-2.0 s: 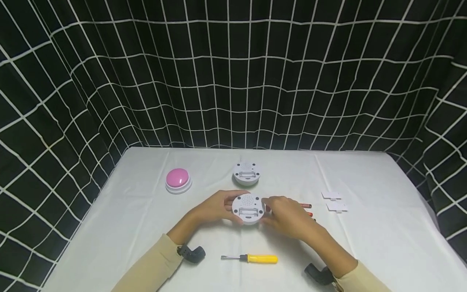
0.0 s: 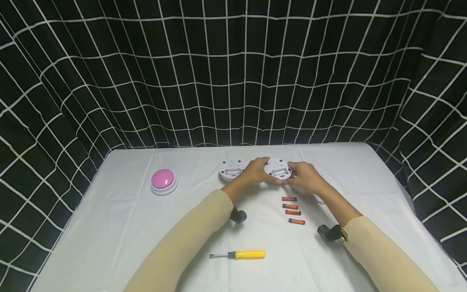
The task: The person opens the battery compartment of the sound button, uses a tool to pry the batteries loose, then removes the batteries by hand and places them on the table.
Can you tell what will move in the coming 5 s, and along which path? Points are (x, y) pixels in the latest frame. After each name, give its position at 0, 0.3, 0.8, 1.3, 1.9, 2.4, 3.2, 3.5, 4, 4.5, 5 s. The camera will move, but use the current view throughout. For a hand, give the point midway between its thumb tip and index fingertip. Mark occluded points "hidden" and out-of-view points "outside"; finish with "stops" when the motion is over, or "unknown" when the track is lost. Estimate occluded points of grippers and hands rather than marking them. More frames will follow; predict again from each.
pink-topped white sound button: (163, 181) (163, 181) (163, 181) (163, 181) (163, 181) (164, 179) (174, 173) (188, 177) (212, 188) (222, 198) (226, 201)
left hand: (281, 167) (281, 166) (276, 159) (244, 158) (189, 165) (182, 175) (193, 168) (206, 171) (227, 181) (234, 186) (238, 187)
right hand: (292, 169) (292, 169) (295, 165) (258, 162) (208, 179) (192, 186) (200, 178) (214, 182) (234, 184) (240, 186) (242, 187)

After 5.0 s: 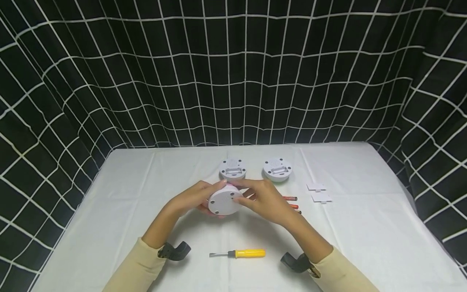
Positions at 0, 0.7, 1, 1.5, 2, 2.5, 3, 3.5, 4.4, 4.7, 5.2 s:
pink-topped white sound button: (225, 200) (229, 202) (230, 204) (233, 209) (233, 209) (232, 208) stops
left hand: (238, 187) (234, 188) (234, 189) (234, 198) (234, 198) (238, 200) stops
right hand: (242, 187) (248, 191) (249, 192) (250, 197) (250, 198) (250, 197) (249, 198) (249, 192) (244, 208) stops

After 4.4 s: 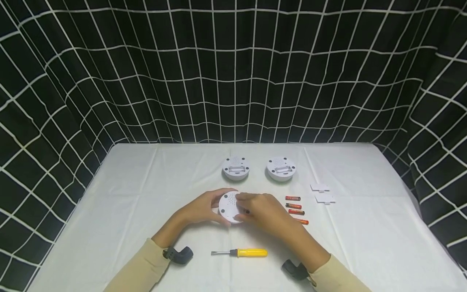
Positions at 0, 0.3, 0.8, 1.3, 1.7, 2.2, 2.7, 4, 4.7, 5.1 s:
white battery cover: (231, 213) (231, 214) (230, 214) (230, 213) (229, 213) (229, 212) (228, 211) (231, 207) (272, 198) (291, 196)
right hand: (247, 208) (249, 211) (248, 210) (252, 208) (252, 209) (251, 211) (247, 209) (255, 205) (284, 195) (302, 194)

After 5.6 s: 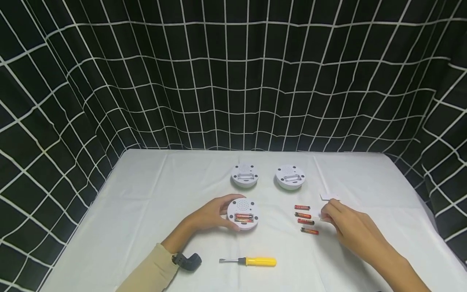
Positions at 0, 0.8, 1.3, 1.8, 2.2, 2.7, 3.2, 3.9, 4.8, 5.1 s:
white battery cover: (324, 216) (335, 219) (337, 222) (335, 224) (342, 225) stops
right hand: (327, 212) (348, 220) (348, 221) (347, 222) (333, 213) (308, 214) (283, 221) (263, 239) (263, 252) (263, 252)

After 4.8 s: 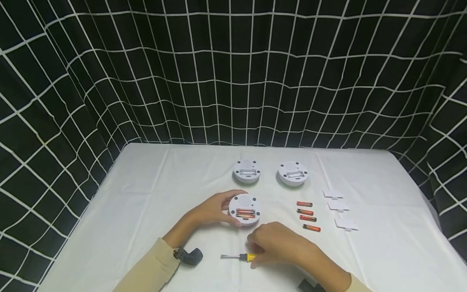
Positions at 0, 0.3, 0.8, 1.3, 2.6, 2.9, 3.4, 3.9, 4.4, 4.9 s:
yellow-handled screwdriver: (250, 257) (249, 257) (245, 240) (251, 221) (264, 207) (267, 205) (272, 204) stops
right hand: (265, 249) (265, 249) (260, 236) (264, 218) (275, 203) (278, 202) stops

